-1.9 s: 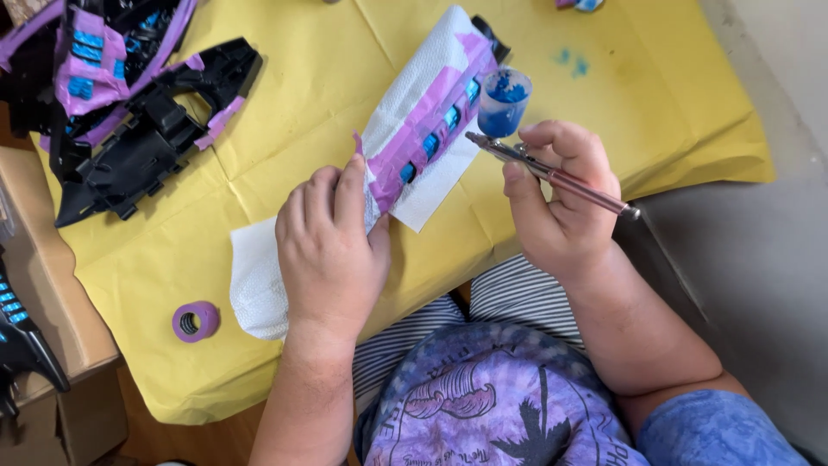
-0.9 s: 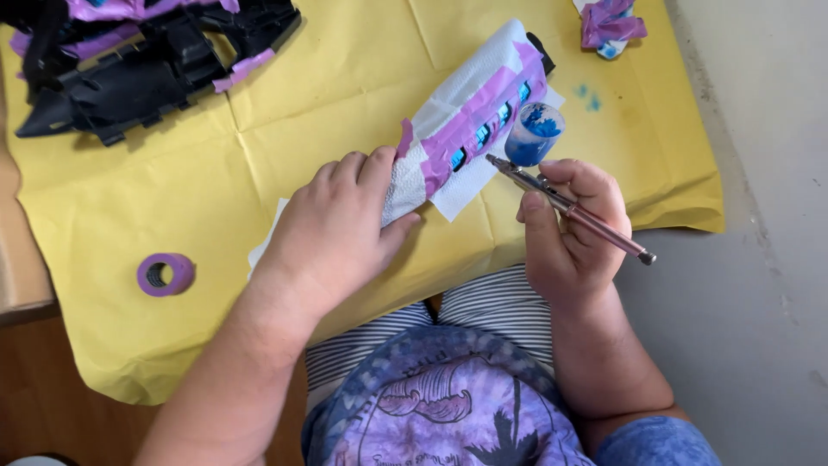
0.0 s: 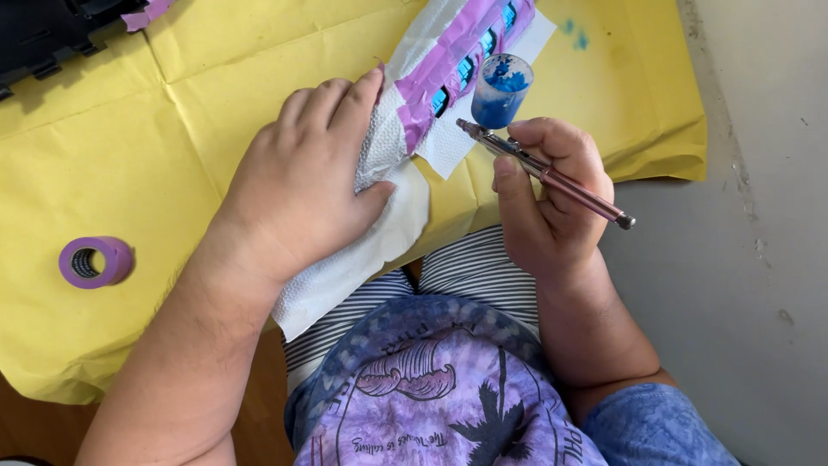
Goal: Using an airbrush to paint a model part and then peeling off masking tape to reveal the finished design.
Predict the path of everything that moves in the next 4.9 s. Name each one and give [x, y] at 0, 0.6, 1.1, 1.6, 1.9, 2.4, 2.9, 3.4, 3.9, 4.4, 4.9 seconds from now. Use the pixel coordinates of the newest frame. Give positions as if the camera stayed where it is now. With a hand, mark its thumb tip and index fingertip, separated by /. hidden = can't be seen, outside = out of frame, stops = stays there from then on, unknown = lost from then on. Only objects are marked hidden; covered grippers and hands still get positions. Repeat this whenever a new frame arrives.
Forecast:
airbrush with blue paint cup: [529, 160] [517, 148] [507, 142] [505, 140] [507, 139] [504, 142] [503, 144] [510, 138] [513, 134] [514, 132] [506, 133]
long model part masked with purple tape and paper towel: [437, 73] [426, 72] [418, 82] stops
left hand: [387, 189]/[372, 72] [416, 176]/[419, 144] [403, 152]/[378, 165] [393, 149]/[376, 163] [395, 149]/[374, 165] [398, 148]/[375, 162] [393, 148]/[375, 166] [387, 149]/[372, 168] stops
right hand: [508, 159]/[520, 131] [496, 143]/[509, 119] [486, 137]/[497, 115] [486, 135]/[502, 123] [488, 133]/[506, 124] [482, 137]/[505, 127] [482, 139]/[505, 130] [489, 135]/[503, 110] [490, 128]/[513, 119] [491, 126]/[513, 115] [484, 127]/[507, 116]

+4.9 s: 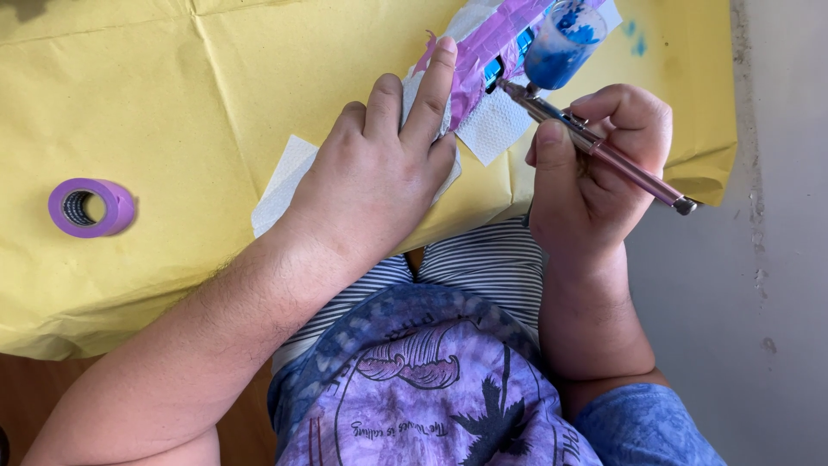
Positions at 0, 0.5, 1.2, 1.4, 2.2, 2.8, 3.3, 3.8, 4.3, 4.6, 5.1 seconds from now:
airbrush with blue paint cup: [577, 132] [581, 125] [582, 123] [575, 130] [584, 133] [568, 143] [567, 145] [579, 137] [576, 127] [578, 130] [573, 140]
right hand: [553, 122]/[582, 114] [559, 116]/[583, 109] [562, 114]/[585, 110] [551, 118]/[576, 114] [559, 123]/[582, 119] [547, 134]/[571, 128] [544, 135]/[567, 130] [558, 127]/[581, 123] [555, 117]/[578, 112] [557, 116]/[580, 115] [552, 130]/[578, 123]

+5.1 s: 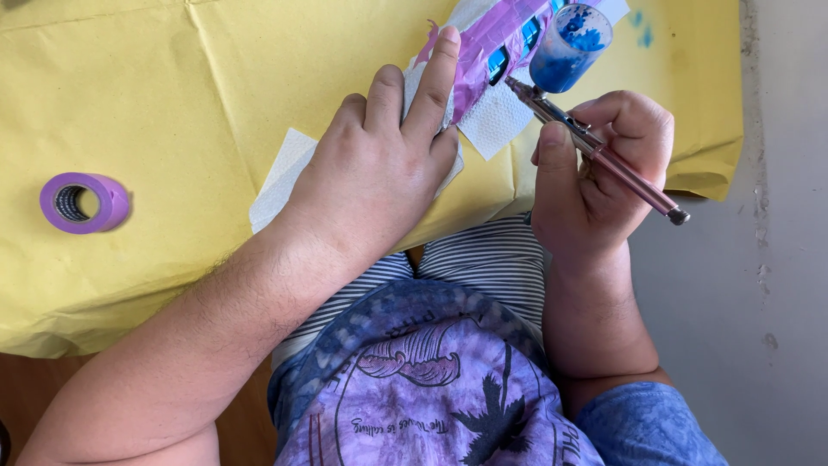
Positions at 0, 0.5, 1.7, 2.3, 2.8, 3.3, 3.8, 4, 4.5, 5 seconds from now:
airbrush with blue paint cup: [580, 135] [582, 131] [581, 122] [572, 141] [613, 155] [598, 167] [595, 145] [590, 143] [586, 143] [574, 148]
long model part masked with purple tape and paper towel: [484, 48] [484, 49] [483, 47] [484, 50] [526, 52] [565, 64] [558, 65] [557, 63] [551, 63] [551, 63]
left hand: [437, 125]/[417, 142] [435, 126]/[418, 140] [433, 127]/[416, 143] [439, 125]/[416, 142] [424, 157]/[455, 139] [446, 150]/[461, 157] [424, 152]/[447, 156] stops
right hand: [558, 124]/[584, 118] [562, 122]/[587, 116] [560, 110]/[584, 106] [551, 131]/[574, 126] [590, 151]/[617, 123] [578, 158]/[587, 130] [575, 139]/[589, 111] [571, 136]/[584, 109] [561, 136]/[588, 118] [548, 143]/[580, 125]

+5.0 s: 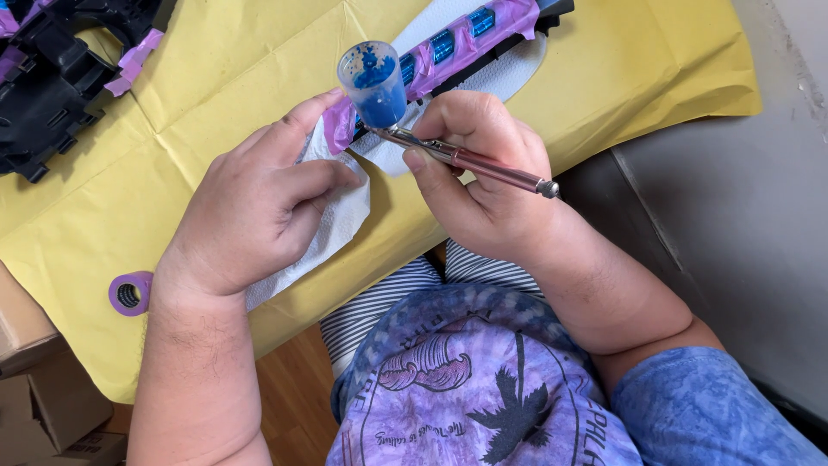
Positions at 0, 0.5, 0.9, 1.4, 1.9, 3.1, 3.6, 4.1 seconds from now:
airbrush with blue paint cup: [439, 149] [439, 157] [446, 142] [442, 146] [438, 154] [447, 139] [443, 142] [478, 141]
long model part masked with purple tape and paper towel: [418, 69] [418, 69] [421, 68] [420, 68] [419, 67] [424, 74] [425, 74] [442, 80]
left hand: [330, 189]/[353, 182] [333, 187]/[351, 181] [324, 190]/[355, 180] [322, 190]/[353, 180] [329, 188]/[352, 181] [323, 192]/[355, 183] [323, 194]/[355, 184] [351, 199]/[364, 193]
right hand: [412, 153]/[432, 126] [414, 161]/[430, 133] [423, 142]/[440, 124] [417, 147]/[436, 128] [412, 156]/[432, 130] [422, 140]/[439, 121] [417, 143]/[437, 125] [451, 142]/[450, 109]

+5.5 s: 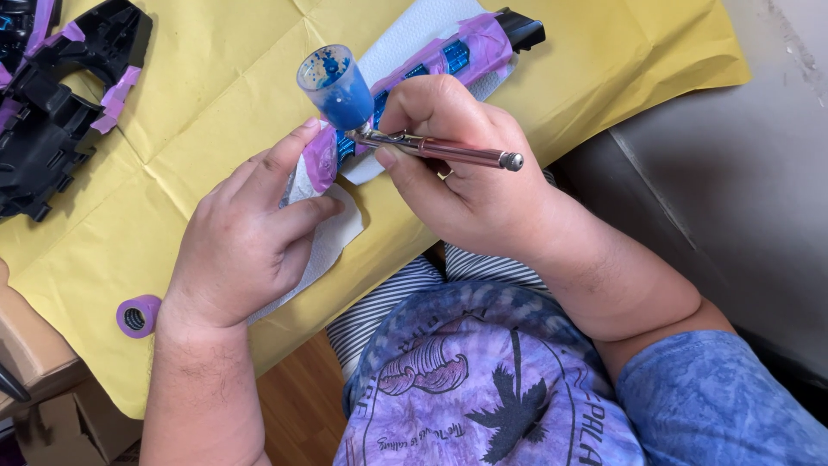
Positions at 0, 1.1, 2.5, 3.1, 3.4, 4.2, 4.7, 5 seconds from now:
airbrush with blue paint cup: [411, 144] [413, 163] [394, 142] [396, 141] [401, 142] [403, 151] [405, 148] [407, 142]
long model part masked with purple tape and paper towel: [396, 88] [394, 95] [325, 102] stops
left hand: [323, 210]/[337, 208] [338, 218]/[336, 209] [320, 199]/[332, 180] [324, 199]/[334, 181] stops
right hand: [384, 148]/[395, 126] [386, 166]/[397, 145] [371, 137]/[384, 123] [369, 138]/[389, 123] [376, 141]/[391, 125] [379, 153]/[396, 134] [375, 149]/[400, 129] [376, 141]/[401, 121]

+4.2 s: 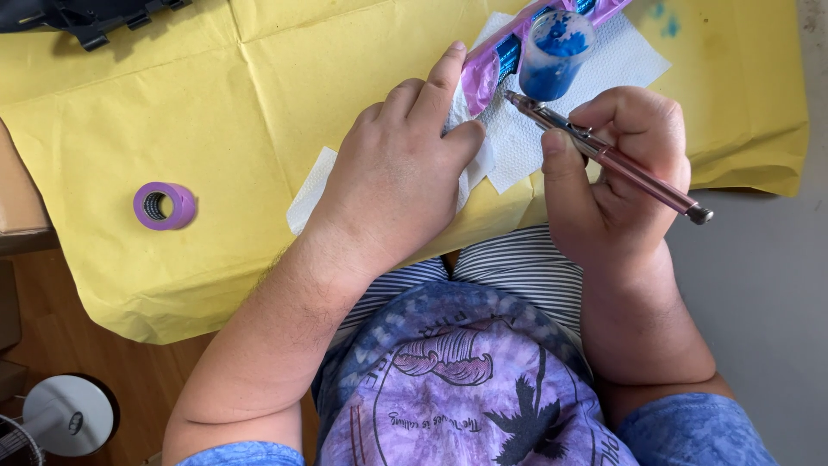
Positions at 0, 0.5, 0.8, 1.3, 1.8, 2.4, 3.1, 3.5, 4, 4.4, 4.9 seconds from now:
airbrush with blue paint cup: [581, 138] [593, 137] [598, 131] [594, 137] [594, 137] [590, 139] [590, 141] [607, 164] [606, 161] [603, 164] [598, 164]
long model part masked with purple tape and paper towel: [497, 62] [498, 62] [498, 62] [498, 62] [498, 62] [499, 62] [499, 62] [517, 70] stops
left hand: [449, 155]/[456, 145] [448, 156]/[457, 145] [446, 157]/[457, 146] [446, 155]/[457, 144] [442, 157]/[456, 147] [443, 155]/[454, 147] [442, 155]/[455, 147] [460, 140]/[455, 165] stops
right hand: [556, 132]/[580, 121] [563, 126]/[593, 117] [568, 118]/[598, 110] [562, 127]/[594, 117] [564, 125]/[593, 116] [560, 131]/[588, 120] [561, 128]/[588, 119] [582, 150]/[607, 124] [578, 143]/[606, 136] [577, 146]/[604, 142] [568, 151]/[603, 144]

